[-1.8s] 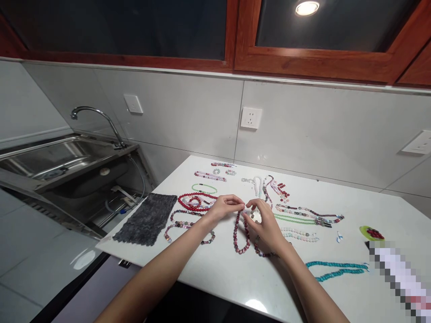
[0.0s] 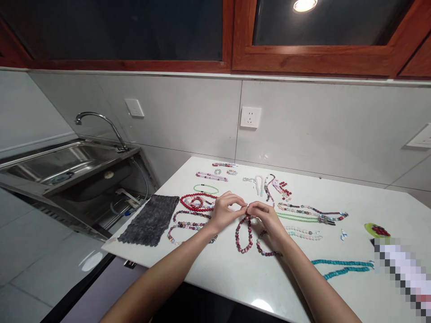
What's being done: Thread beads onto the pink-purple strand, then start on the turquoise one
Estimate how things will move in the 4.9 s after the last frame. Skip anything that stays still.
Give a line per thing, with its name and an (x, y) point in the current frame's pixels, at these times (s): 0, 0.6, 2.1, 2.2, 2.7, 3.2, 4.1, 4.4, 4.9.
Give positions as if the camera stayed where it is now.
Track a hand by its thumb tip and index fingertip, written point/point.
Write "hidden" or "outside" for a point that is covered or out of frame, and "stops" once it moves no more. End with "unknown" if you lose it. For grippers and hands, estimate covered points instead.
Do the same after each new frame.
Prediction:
left hand: (246, 208)/(247, 209) (246, 208)/(247, 209) (248, 212)/(251, 212) (248, 212)/(251, 212) (246, 206)/(245, 205) (244, 208)/(247, 204) (245, 208)/(246, 210) (247, 208)/(248, 206) (246, 203)/(245, 199)
right hand: (251, 211)/(250, 213) (252, 207)/(247, 203) (252, 207)/(250, 212) (252, 207)/(250, 212) (250, 207)/(250, 205) (249, 206)/(248, 207) (253, 206)/(252, 207) stops

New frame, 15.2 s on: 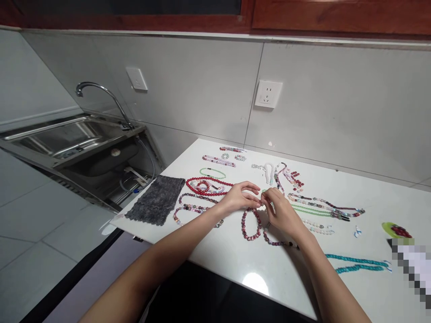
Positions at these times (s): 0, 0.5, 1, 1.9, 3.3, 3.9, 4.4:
left hand: (262, 207)/(259, 192) (265, 197)/(260, 187) (263, 197)/(263, 196) (265, 200)/(262, 199) (264, 198)/(263, 198) (264, 199)/(264, 198) (260, 200)/(259, 198)

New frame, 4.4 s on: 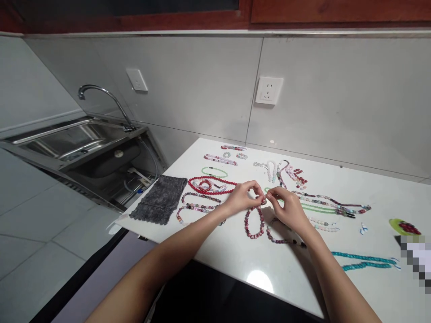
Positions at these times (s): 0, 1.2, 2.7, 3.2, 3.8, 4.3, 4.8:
left hand: (263, 198)/(261, 196) (265, 199)/(267, 197) (263, 196)/(265, 196) (263, 196)/(265, 195) (262, 196)/(262, 196) (260, 197)/(261, 197) (259, 190)/(258, 191)

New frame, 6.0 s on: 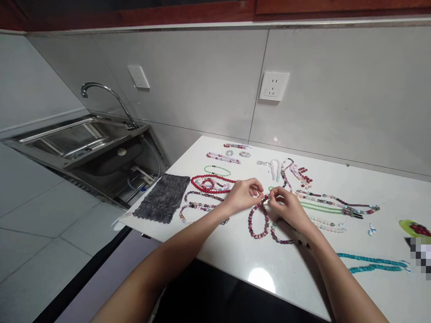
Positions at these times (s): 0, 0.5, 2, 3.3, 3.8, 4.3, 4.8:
left hand: (263, 196)/(264, 193) (261, 201)/(263, 196) (268, 204)/(264, 201) (272, 192)/(263, 182) (267, 188)/(260, 178) (269, 187)/(264, 184) (269, 206)/(270, 200)
right hand: (273, 200)/(272, 201) (273, 202)/(272, 204) (273, 198)/(274, 202) (276, 192)/(271, 194) (269, 194)/(265, 193) (268, 192)/(264, 193) (271, 192)/(268, 192)

